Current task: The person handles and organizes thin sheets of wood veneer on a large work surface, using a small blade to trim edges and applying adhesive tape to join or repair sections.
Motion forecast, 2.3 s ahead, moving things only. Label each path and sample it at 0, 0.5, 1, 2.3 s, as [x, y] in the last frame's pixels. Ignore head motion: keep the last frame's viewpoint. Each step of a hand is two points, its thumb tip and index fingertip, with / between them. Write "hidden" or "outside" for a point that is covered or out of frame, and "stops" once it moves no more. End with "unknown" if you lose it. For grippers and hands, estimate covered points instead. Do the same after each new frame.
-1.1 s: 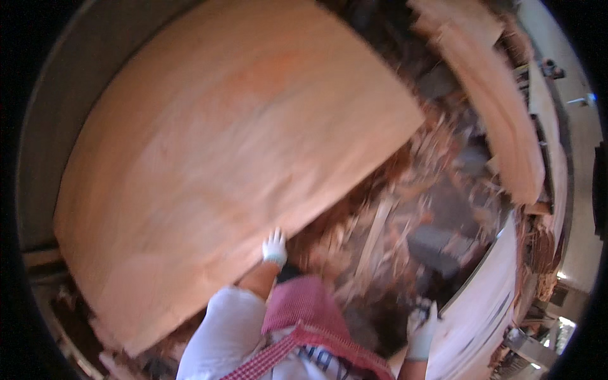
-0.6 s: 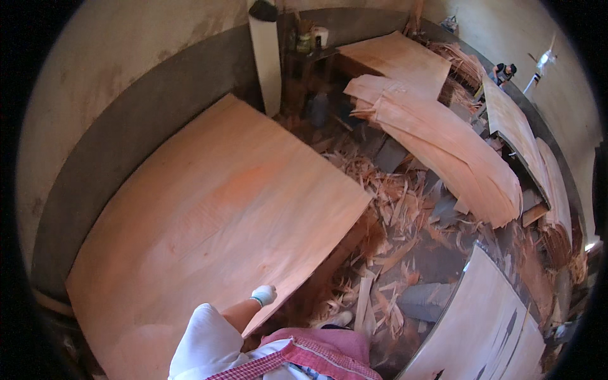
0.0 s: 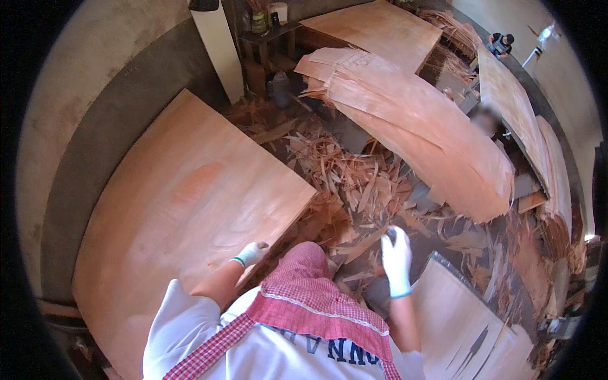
small dark blade: [390, 233] [387, 153] [356, 85] [319, 59]
left hand: [266, 251]/[265, 248] [270, 208]/[270, 210] [264, 159]/[265, 163] [234, 98]/[235, 98]
right hand: [385, 238]/[392, 230] [384, 154]/[388, 156] [355, 87]/[357, 88] [316, 59]/[318, 61]

